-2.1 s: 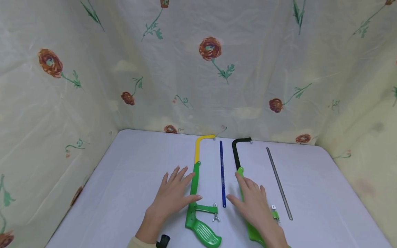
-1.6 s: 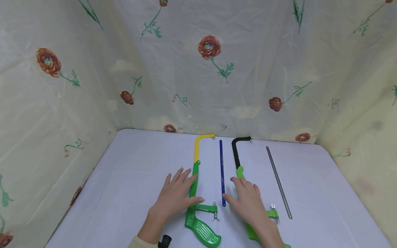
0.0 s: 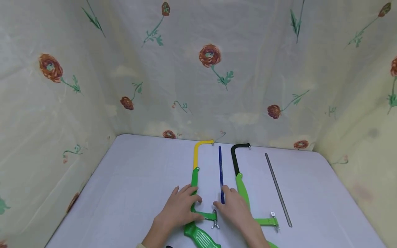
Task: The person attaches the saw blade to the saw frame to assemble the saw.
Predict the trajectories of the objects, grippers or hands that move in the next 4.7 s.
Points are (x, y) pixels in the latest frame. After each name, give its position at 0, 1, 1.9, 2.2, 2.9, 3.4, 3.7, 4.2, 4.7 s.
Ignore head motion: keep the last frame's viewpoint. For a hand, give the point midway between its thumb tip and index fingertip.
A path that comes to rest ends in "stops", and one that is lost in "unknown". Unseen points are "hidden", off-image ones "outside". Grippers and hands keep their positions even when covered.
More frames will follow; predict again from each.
right hand: (225, 190) (228, 194) (229, 195) (230, 195) (231, 195) (232, 196) stops

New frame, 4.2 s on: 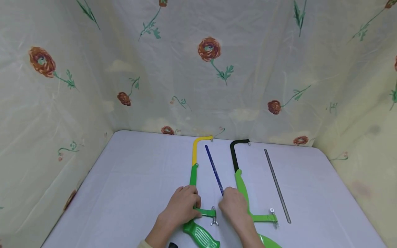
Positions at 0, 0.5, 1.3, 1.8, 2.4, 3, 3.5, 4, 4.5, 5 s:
right hand: (232, 197) (233, 195) (233, 196) (232, 195) (232, 190) (230, 187) (230, 186) (229, 186) (226, 186) (222, 187)

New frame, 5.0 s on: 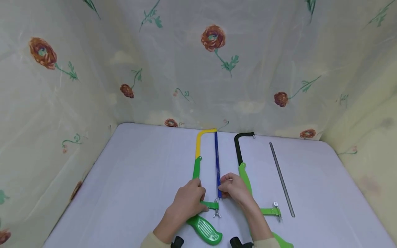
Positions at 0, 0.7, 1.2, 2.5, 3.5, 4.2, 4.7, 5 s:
left hand: (213, 201) (222, 202) (221, 199) (220, 199) (220, 200) (216, 202) stops
right hand: (226, 181) (225, 181) (224, 181) (224, 182) (224, 186) (225, 190) (225, 199) (226, 206)

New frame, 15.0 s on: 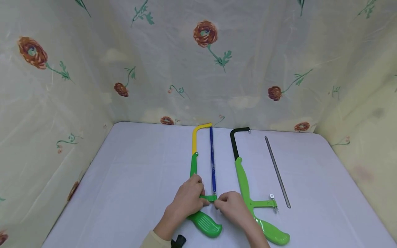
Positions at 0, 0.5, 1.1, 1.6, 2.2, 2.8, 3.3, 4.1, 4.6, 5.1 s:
left hand: (214, 195) (214, 195) (213, 194) (213, 194) (213, 194) (213, 193) (213, 191) (216, 183) (224, 181) (231, 180)
right hand: (222, 201) (222, 199) (223, 200) (223, 199) (223, 200) (223, 199) (223, 197) (227, 183) (238, 177) (246, 175)

